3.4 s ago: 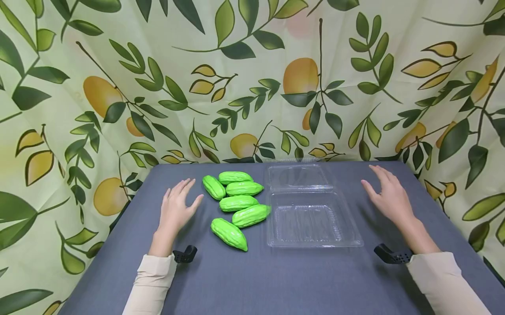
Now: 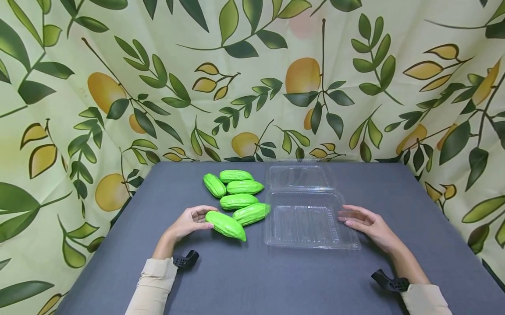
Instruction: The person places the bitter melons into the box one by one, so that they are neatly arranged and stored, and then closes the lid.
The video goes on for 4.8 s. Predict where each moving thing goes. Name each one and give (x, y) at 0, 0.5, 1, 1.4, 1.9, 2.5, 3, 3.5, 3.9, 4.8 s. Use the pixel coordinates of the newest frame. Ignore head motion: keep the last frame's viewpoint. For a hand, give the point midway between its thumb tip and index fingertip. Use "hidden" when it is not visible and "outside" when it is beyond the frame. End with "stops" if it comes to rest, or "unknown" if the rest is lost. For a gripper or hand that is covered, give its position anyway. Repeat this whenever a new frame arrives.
green bitter melon: (226, 225) (230, 217) (232, 212) (236, 209) (243, 208) (256, 207) (268, 206) (280, 206) (289, 209) (309, 211)
left hand: (216, 220) (221, 210) (223, 203) (227, 199) (232, 197) (244, 194) (257, 191) (274, 192) (285, 193) (307, 195)

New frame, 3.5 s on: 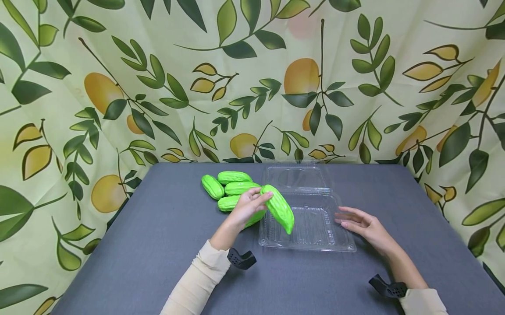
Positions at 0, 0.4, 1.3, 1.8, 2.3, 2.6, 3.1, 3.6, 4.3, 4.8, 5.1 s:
green bitter melon: (278, 207) (287, 210) (308, 213) (317, 216) (323, 217) (324, 217) (325, 221) stops
left hand: (272, 194) (283, 195) (305, 197) (315, 199) (322, 200) (324, 201) (325, 206) (325, 211) (324, 212) (319, 212) (312, 211)

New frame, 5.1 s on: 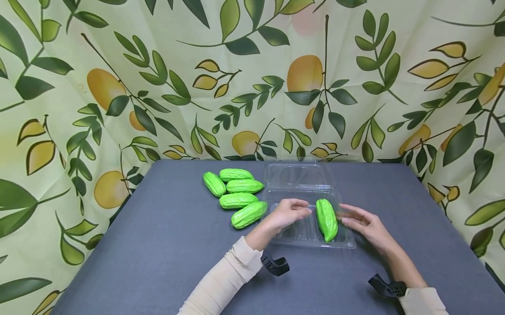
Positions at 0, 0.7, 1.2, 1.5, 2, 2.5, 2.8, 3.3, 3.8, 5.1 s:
green bitter melon: (249, 214) (249, 214) (249, 214) (249, 214) (249, 214) (249, 214) (249, 214) (249, 214) (248, 214) (239, 209)
left hand: (314, 210) (298, 211) (280, 212) (267, 213) (248, 211) (247, 216) (247, 218) (247, 219) (247, 220) (236, 213)

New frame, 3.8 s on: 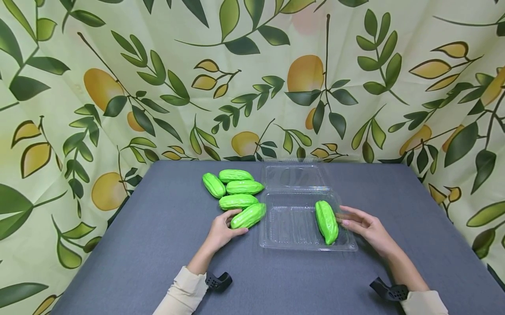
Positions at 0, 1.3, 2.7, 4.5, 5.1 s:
green bitter melon: (249, 216) (239, 211) (239, 203) (262, 205) (270, 206)
left hand: (247, 222) (236, 215) (230, 205) (252, 197) (261, 195)

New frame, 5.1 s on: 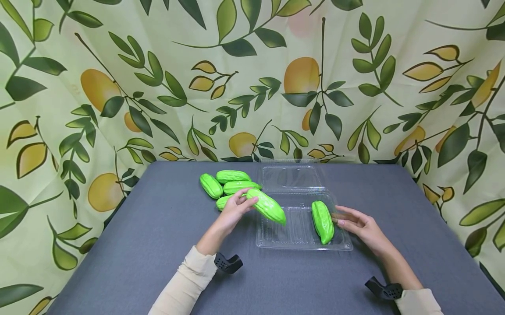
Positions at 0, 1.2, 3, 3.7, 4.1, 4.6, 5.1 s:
green bitter melon: (267, 206) (280, 209) (299, 214) (305, 217) (306, 220) stops
left hand: (258, 195) (273, 194) (295, 196) (303, 200) (307, 204) (307, 206) (307, 208)

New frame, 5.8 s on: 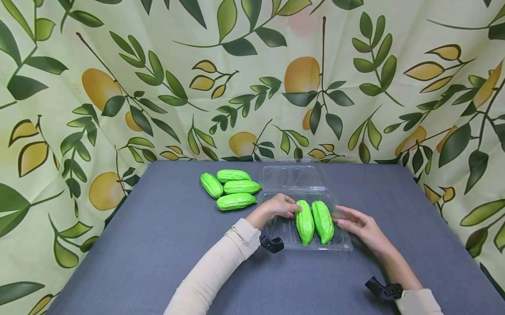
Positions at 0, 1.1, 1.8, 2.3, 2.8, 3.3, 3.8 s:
left hand: (302, 209) (293, 201) (277, 196) (263, 195) (242, 200) (227, 200) (227, 200)

